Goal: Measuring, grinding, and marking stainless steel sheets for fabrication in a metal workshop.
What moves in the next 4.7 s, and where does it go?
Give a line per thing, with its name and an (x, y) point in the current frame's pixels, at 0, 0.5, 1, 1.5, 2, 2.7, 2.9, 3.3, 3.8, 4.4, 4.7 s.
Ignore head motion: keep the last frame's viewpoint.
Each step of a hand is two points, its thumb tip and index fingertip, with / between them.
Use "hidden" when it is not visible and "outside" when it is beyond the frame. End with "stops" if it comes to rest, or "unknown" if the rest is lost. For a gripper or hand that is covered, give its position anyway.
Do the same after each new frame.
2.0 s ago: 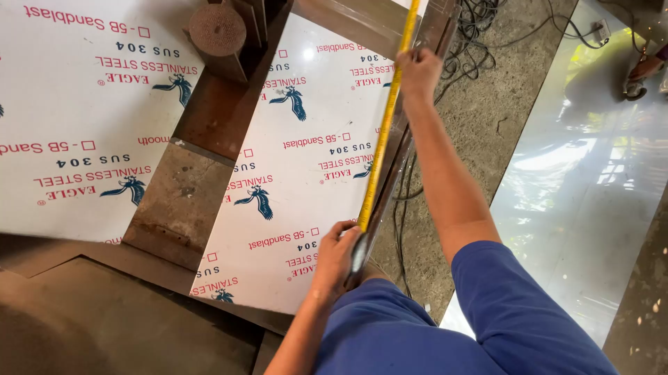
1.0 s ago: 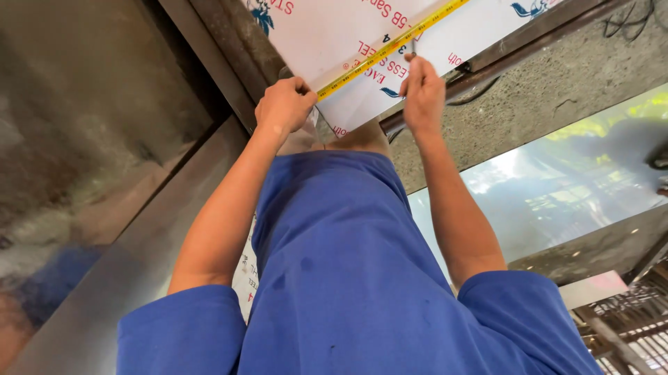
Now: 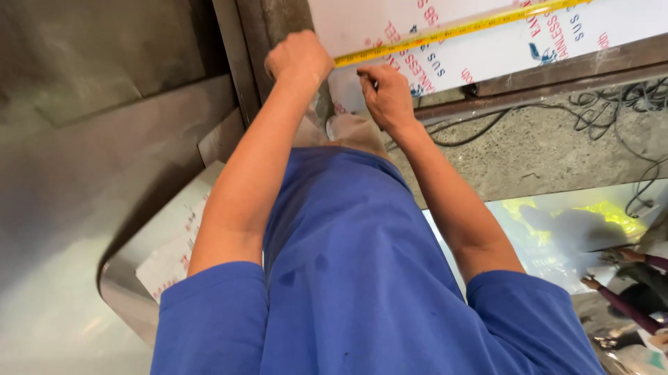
yellow tape measure with black case: (449, 34) (472, 25) (470, 27) (469, 28) (470, 27) (471, 26) (472, 25) stops
thin metal scriber with ring end: (371, 80) (358, 65) (360, 62) (358, 61) (356, 59) (352, 55) stops
right hand: (363, 76)/(360, 69) (349, 65)/(350, 59) (354, 62)/(354, 57) (351, 62)/(352, 56) (351, 59)/(351, 54) (349, 55)/(350, 52) stops

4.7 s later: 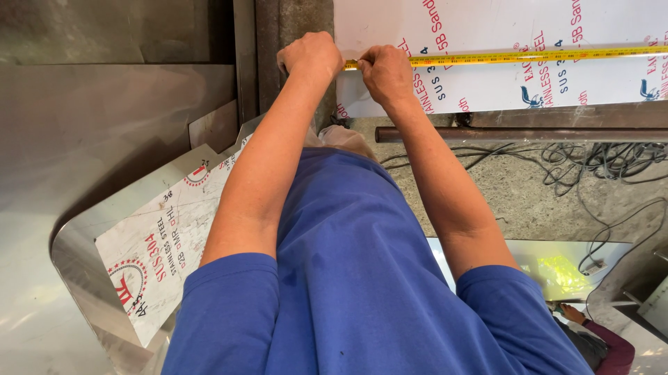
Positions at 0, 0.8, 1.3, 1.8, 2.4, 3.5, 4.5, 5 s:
thin metal scriber with ring end: (362, 63) (363, 63) (363, 62) (363, 63) (369, 70) (363, 63) (382, 64) (366, 61)
right hand: (360, 61)/(362, 60) (360, 60)/(363, 60) (361, 60)/(362, 60) (361, 61)/(363, 60) (364, 70)/(364, 67) (360, 63)/(360, 60) (378, 64)/(379, 62) (363, 59)/(362, 58)

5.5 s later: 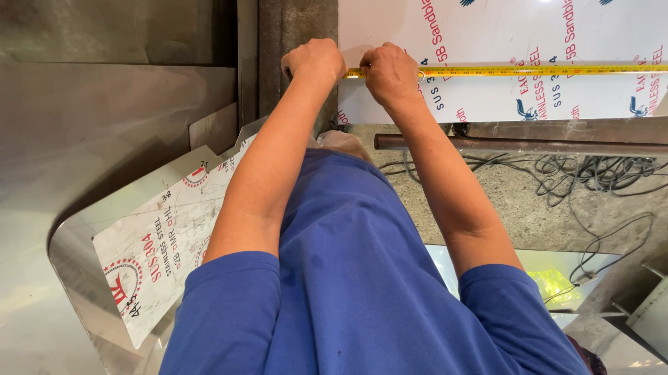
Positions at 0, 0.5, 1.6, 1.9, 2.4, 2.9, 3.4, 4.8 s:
thin metal scriber with ring end: (367, 68) (367, 68) hidden hidden (369, 63) (414, 69) stops

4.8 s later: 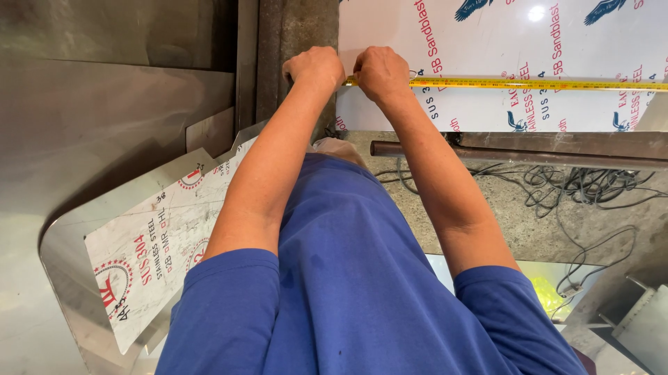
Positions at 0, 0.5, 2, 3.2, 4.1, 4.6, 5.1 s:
yellow tape measure with black case: (480, 83) (478, 83) (480, 81) (536, 90) (508, 138) (508, 136) (428, 143)
thin metal scriber with ring end: (411, 76) (411, 71) (411, 68) (404, 106) (498, 149) (479, 155) (483, 153)
left hand: (330, 77)/(325, 72) (328, 78)/(325, 73) (332, 77)/(325, 70) (346, 84)/(329, 82) (446, 144)/(435, 138) (423, 152)/(417, 148) (415, 148)/(408, 145)
right hand: (358, 74)/(358, 73) (362, 70)/(358, 72) (362, 70)/(356, 71) (386, 108)/(398, 128) (514, 121)/(497, 127) (487, 128)/(473, 134) (491, 123)/(475, 130)

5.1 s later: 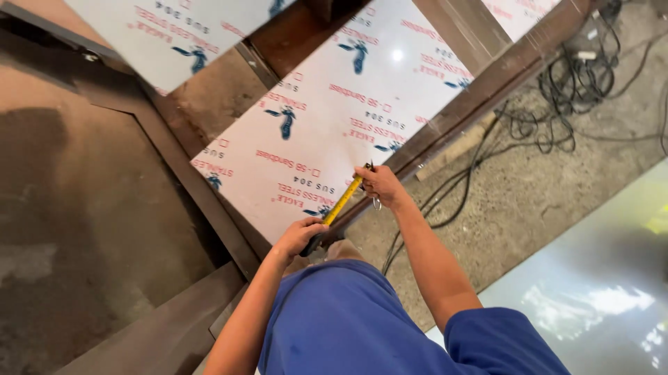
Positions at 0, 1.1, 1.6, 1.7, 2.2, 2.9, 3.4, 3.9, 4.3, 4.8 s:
yellow tape measure with black case: (332, 215) (260, 220) (206, 219) (187, 205) (147, 134) (138, 127) (111, 105) (107, 94) (129, 107) (142, 112)
thin metal scriber with ring end: (375, 187) (265, 248) (254, 225) (245, 222) (164, 184) (156, 144) hidden hidden hidden hidden
left hand: (324, 226)/(326, 225) (276, 202)/(278, 213) (218, 200)/(228, 215) (193, 186)/(205, 201) (158, 115)/(165, 132) (141, 131)/(132, 127) (108, 107)/(114, 105) (98, 97)/(110, 95) (127, 116)/(127, 98) (138, 119)/(146, 98)
right hand: (357, 169)/(355, 179) (263, 241)/(271, 233) (239, 244)/(249, 231) (233, 237)/(240, 227) (159, 189)/(167, 192) (152, 147)/(161, 156) (126, 129)/(143, 132) (131, 136)/(150, 136) (122, 123)/(151, 127) (128, 126)/(155, 125)

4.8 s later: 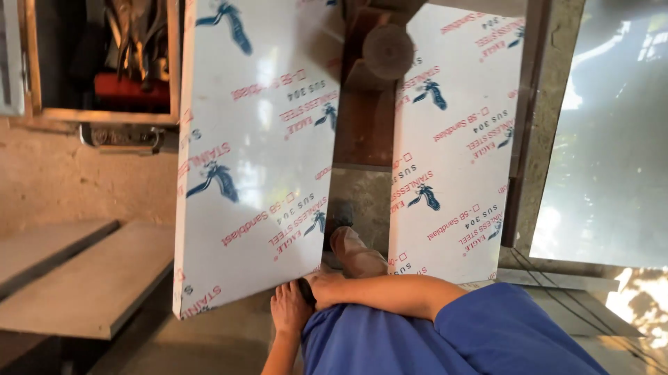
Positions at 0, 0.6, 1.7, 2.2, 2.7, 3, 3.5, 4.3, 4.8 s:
yellow tape measure with black case: (306, 292) (300, 290) (311, 297) (315, 304) (354, 315) (390, 315) (475, 294) (583, 161) (612, 80)
left hand: (310, 299)/(295, 279) (309, 297)/(290, 286) (306, 279)/(308, 279) (333, 317)/(325, 295) (373, 330)/(358, 316) (405, 315)/(382, 306) (493, 300)/(466, 299) (591, 170)/(578, 156) (624, 79)/(604, 74)
right hand: (316, 311)/(319, 288) (330, 298)/(333, 293) (327, 306)/(335, 295) (349, 302)/(347, 296) (378, 329)/(377, 324) (408, 327)/(407, 326) (508, 303)/(502, 304) (589, 170)/(584, 167) (629, 76)/(625, 74)

